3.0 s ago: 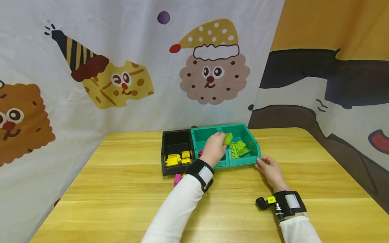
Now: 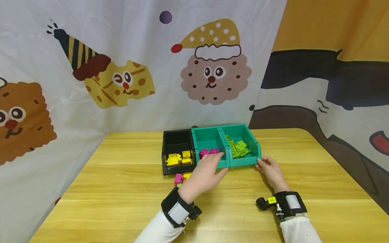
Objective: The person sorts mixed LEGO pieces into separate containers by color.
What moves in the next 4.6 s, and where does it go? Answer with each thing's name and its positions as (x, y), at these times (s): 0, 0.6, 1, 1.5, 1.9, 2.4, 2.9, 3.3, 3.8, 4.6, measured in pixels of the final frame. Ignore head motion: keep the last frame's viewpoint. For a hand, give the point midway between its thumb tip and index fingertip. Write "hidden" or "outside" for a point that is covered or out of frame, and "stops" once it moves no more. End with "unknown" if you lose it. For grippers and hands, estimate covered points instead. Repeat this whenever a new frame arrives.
small lime green brick: (179, 186) (179, 186) (179, 186) (179, 186) (185, 186) (184, 188) (184, 188) (183, 188) (183, 185) (184, 177)
left hand: (228, 161) (204, 165) (193, 170) (193, 182) (191, 189) (187, 190) (184, 190) (184, 190) (184, 187) (186, 175)

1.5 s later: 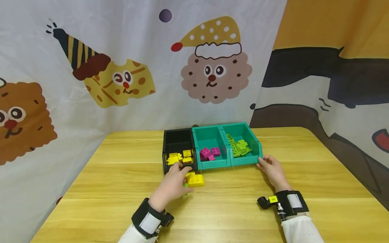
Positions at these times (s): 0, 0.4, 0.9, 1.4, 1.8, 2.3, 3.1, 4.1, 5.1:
small lime green brick: (185, 186) (185, 186) (185, 187) (184, 188) (184, 188) (183, 185) (184, 176) (184, 165) (206, 149)
left hand: (194, 181) (192, 188) (188, 189) (185, 189) (185, 189) (184, 187) (187, 175) (186, 164) (208, 149)

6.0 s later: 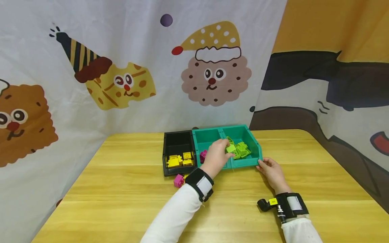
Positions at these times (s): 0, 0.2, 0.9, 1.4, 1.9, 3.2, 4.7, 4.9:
small lime green brick: (231, 148) (235, 152) (241, 155) (240, 155) stops
left hand: (235, 151) (239, 156) (245, 158) (242, 160) (245, 165) (208, 164) (183, 181) (183, 182)

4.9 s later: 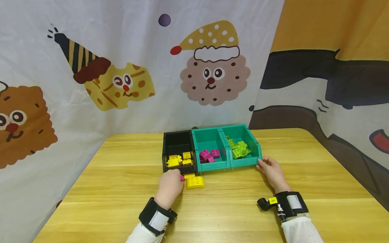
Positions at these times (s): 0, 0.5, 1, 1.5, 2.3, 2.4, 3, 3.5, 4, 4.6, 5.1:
magenta brick: (182, 178) (182, 178) (182, 178) (183, 175) (190, 161) (191, 158) (204, 146) (213, 147) (218, 151) (218, 155) (218, 158)
left hand: (182, 181) (183, 181) (184, 181) (184, 180) (193, 164) (195, 160) (208, 148) (216, 150) (220, 154) (226, 160) (221, 157)

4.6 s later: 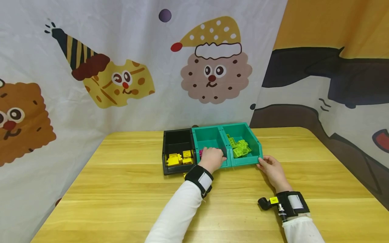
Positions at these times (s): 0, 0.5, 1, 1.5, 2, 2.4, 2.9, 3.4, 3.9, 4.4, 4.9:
large rounded yellow brick: (197, 183) (197, 183) (197, 183) (197, 183) (197, 183) (201, 180) (201, 186) (200, 187) (186, 168) (176, 155) (173, 144)
left hand: (226, 159) (222, 156) (214, 160) (210, 165) (203, 172) (203, 181) (200, 188) (198, 190) (186, 172) (177, 158) (174, 146)

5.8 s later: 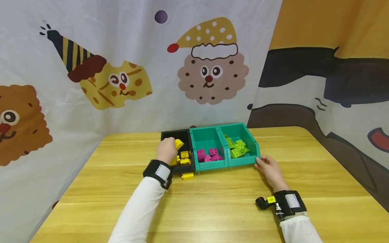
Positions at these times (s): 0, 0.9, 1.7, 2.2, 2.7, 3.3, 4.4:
large rounded yellow brick: (177, 144) (183, 151) (178, 153) stops
flat yellow brick: (188, 175) (188, 175) (188, 175) (188, 175) (187, 176) (188, 177) (197, 184)
left hand: (177, 149) (182, 151) (191, 163) (197, 183) (199, 186) stops

